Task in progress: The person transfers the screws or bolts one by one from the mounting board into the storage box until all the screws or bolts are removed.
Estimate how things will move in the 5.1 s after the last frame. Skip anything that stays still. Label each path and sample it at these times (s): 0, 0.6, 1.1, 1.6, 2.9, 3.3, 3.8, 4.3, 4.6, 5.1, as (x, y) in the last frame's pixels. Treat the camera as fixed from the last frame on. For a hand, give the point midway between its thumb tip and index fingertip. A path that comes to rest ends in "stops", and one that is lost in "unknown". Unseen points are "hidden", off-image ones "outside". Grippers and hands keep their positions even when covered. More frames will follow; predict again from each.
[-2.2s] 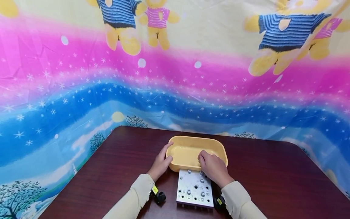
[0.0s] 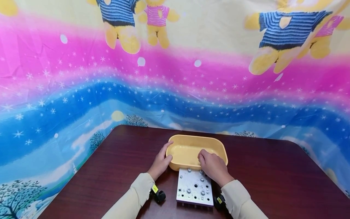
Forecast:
right hand: (201, 158) (201, 159) (202, 158) (202, 158) (202, 158) (201, 158) (201, 157) (198, 155) (195, 158) (181, 169)

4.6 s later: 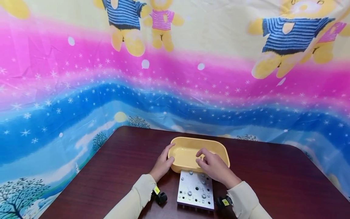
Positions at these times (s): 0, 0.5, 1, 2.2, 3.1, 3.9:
right hand: (197, 160) (183, 170) (182, 176) (185, 178) (184, 176) (184, 176)

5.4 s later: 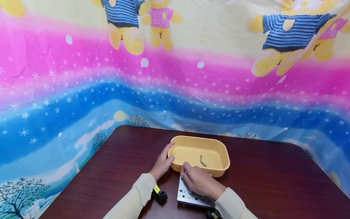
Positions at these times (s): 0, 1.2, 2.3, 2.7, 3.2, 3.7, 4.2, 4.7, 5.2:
small metal bolt: hidden hidden hidden hidden hidden hidden (182, 172) (185, 168) (193, 161)
right hand: (184, 175) (183, 175) (183, 175) (183, 175) (183, 175) (183, 174) (184, 172) (187, 169) (196, 160)

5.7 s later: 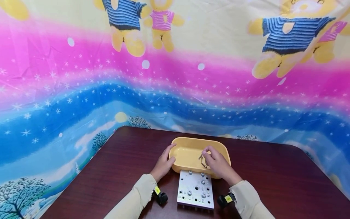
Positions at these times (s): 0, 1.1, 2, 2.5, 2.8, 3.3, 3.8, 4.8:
small metal bolt: (201, 156) (208, 158) (205, 159) (205, 159) hidden hidden hidden hidden

